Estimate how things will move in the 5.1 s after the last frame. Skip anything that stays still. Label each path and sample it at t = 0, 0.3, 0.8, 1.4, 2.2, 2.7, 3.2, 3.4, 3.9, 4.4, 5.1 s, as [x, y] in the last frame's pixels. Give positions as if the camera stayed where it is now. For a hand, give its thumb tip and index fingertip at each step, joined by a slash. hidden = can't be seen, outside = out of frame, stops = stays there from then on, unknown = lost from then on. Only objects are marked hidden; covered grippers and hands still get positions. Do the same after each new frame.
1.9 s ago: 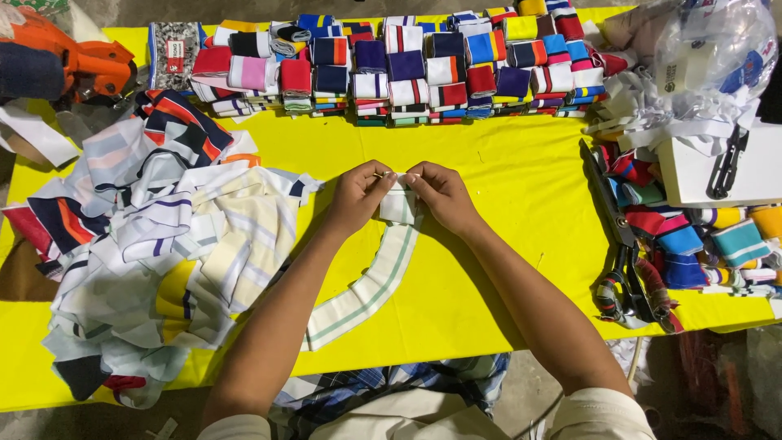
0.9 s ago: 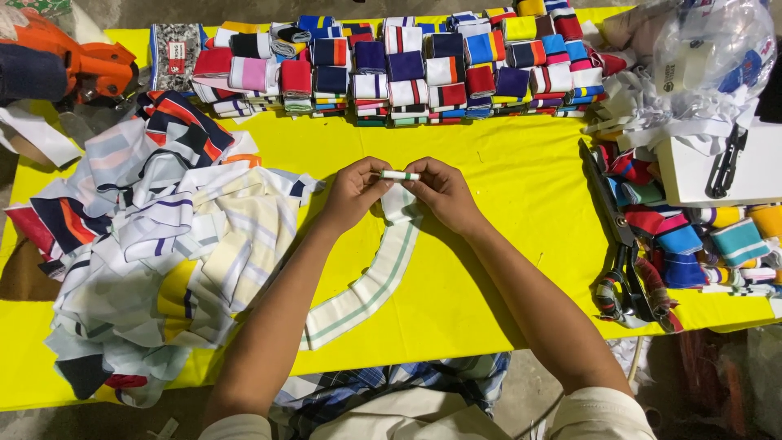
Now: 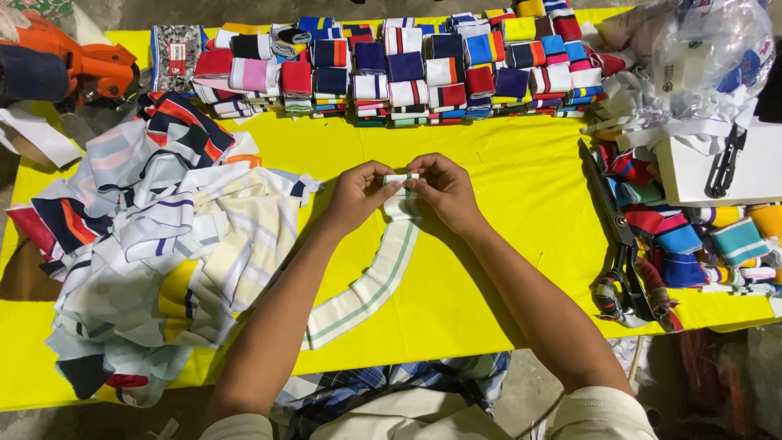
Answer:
white fabric strip with green stripe: [387, 262] [390, 259] [390, 259] [390, 258] [388, 254] [384, 255] [384, 254] [382, 253] [380, 248] [375, 247] [370, 242]
left hand: [397, 185]/[397, 177] [389, 176]/[388, 171] [390, 184]/[394, 176] [386, 181]/[399, 173] [392, 185]/[391, 172] [387, 182]/[394, 173] [376, 178]/[390, 172] [390, 184]/[395, 173] [393, 184]/[395, 165] [385, 178]/[390, 170] [376, 179]/[388, 168]
right hand: [408, 183]/[406, 169] [405, 187]/[400, 179] [411, 178]/[404, 171] [409, 183]/[401, 174] [408, 182]/[402, 173] [410, 175]/[404, 168] [419, 178]/[403, 170] [425, 176]/[406, 166] [409, 180]/[405, 174] stops

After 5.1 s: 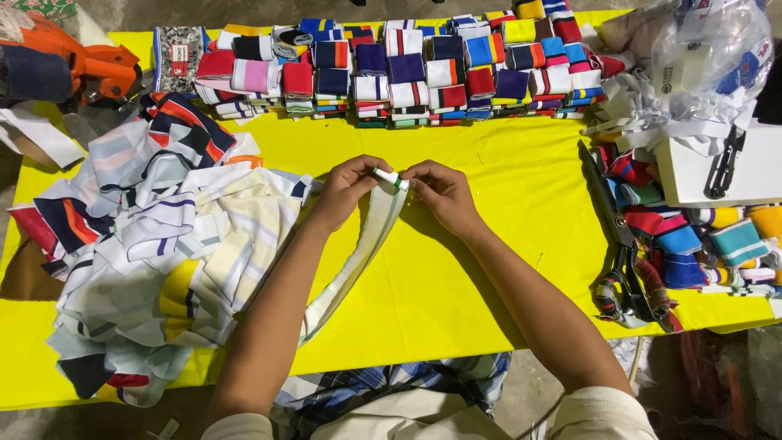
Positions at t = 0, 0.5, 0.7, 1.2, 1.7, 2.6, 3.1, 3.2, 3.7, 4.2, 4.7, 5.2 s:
white fabric strip with green stripe: [370, 242] [366, 237] [366, 235] [371, 230] [378, 223] [433, 200] [411, 247] [411, 248] [408, 243] stops
left hand: [376, 179]/[388, 168] [376, 173]/[385, 165] [384, 176]/[384, 163] [393, 184]/[393, 166] [395, 184]/[398, 173] [398, 253]/[415, 240] [405, 196]/[404, 184] [404, 192]/[404, 184] [389, 184]/[398, 176] [395, 186]/[399, 174] stops
right hand: [409, 180]/[401, 174] [415, 182]/[404, 176] [415, 175]/[406, 160] [410, 184]/[406, 181] [429, 169]/[425, 166] [483, 144]/[486, 144] [418, 184]/[413, 180] [417, 184]/[413, 179] [411, 183]/[405, 175] [410, 186]/[406, 170] [400, 190]/[401, 155] [409, 185]/[405, 182]

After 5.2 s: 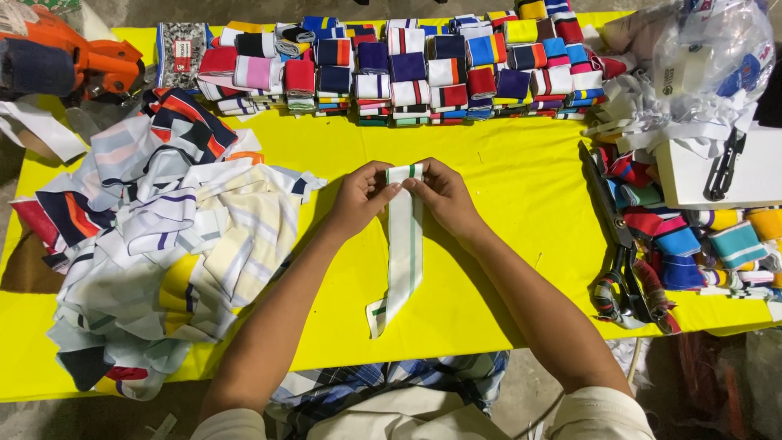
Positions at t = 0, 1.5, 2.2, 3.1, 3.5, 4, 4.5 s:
white fabric strip with green stripe: [404, 240] [395, 235] [394, 233] [393, 228] [389, 228] stops
left hand: [397, 185]/[399, 174] [399, 183]/[407, 179] [390, 178]/[399, 179] [392, 180]/[395, 173] [382, 180]/[393, 175] [397, 182]/[399, 170] [393, 178]/[396, 177]
right hand: [409, 183]/[405, 179] [408, 187]/[408, 147] [408, 184]/[401, 180] [412, 181]/[405, 172] [415, 183]/[406, 175] stops

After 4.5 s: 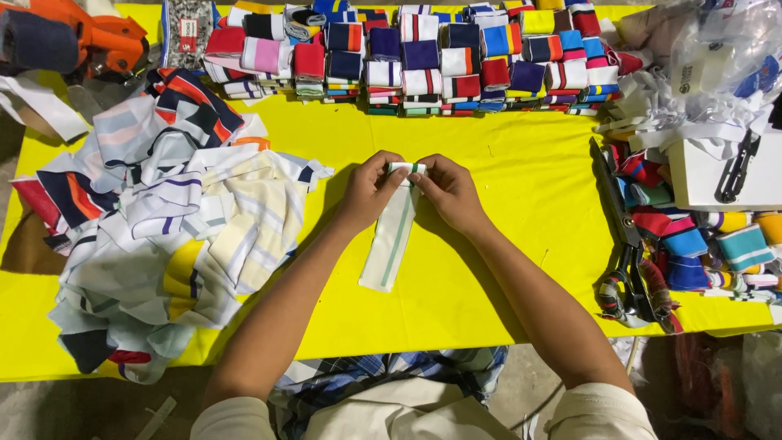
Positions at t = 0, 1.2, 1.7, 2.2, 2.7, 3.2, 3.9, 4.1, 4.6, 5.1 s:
white fabric strip with green stripe: [395, 218] [395, 218] [393, 215] [396, 211] [397, 210] [397, 208] [397, 205] [398, 202] [404, 196] [405, 197]
left hand: [403, 170]/[406, 169] [403, 182]/[404, 172] [394, 184]/[401, 170] [386, 168]/[401, 168] [399, 176]/[401, 167] [394, 174]/[399, 172] stops

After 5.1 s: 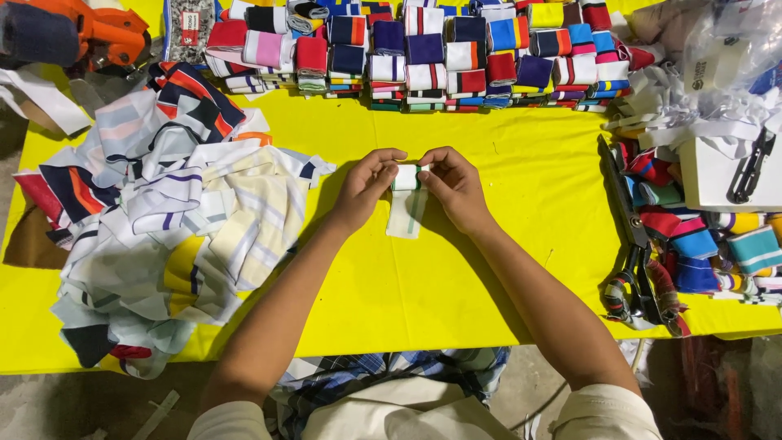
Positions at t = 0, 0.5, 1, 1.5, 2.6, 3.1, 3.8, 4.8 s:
white fabric strip with green stripe: [407, 193] [405, 191] [405, 188] [405, 185] [407, 182] [406, 178] stops
left hand: [394, 168]/[407, 156] [397, 172]/[408, 171] [398, 174]/[404, 173] [402, 179]/[403, 169] [402, 175]/[407, 173] [404, 179]/[404, 168] stops

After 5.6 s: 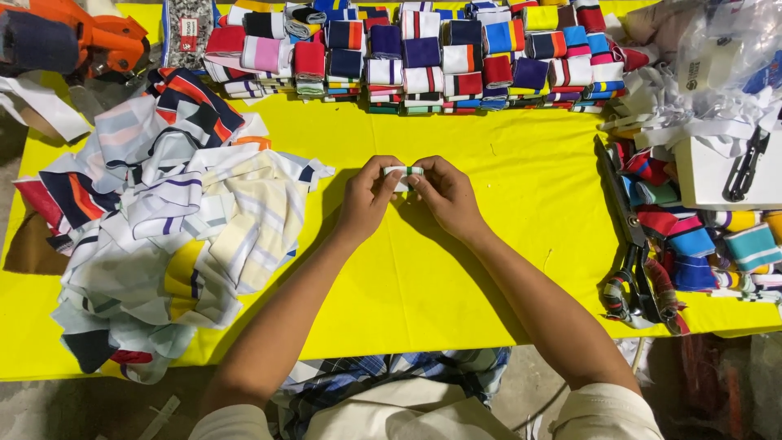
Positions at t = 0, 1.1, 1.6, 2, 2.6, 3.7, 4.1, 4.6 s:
white fabric strip with green stripe: [401, 176] [403, 176] [406, 177] [498, 87] [545, 10] [538, 22] stops
pale blue fabric strip with pink stripe: [126, 130] [126, 130] [126, 130] [126, 130] [126, 130] [126, 130] [126, 130] [206, 151]
left hand: [396, 172]/[401, 169] [398, 172]/[401, 172] [401, 174]/[403, 171] [400, 177]/[404, 169] [401, 173]/[406, 170] [375, 186]/[381, 178] [173, 151]/[138, 132] [219, 129]/[200, 132]
right hand: [414, 178]/[410, 173] [413, 178]/[409, 172] [417, 175]/[412, 171] [520, 80]/[517, 83] outside [440, 191]/[432, 170] [431, 204]/[427, 180] [433, 205]/[424, 186]

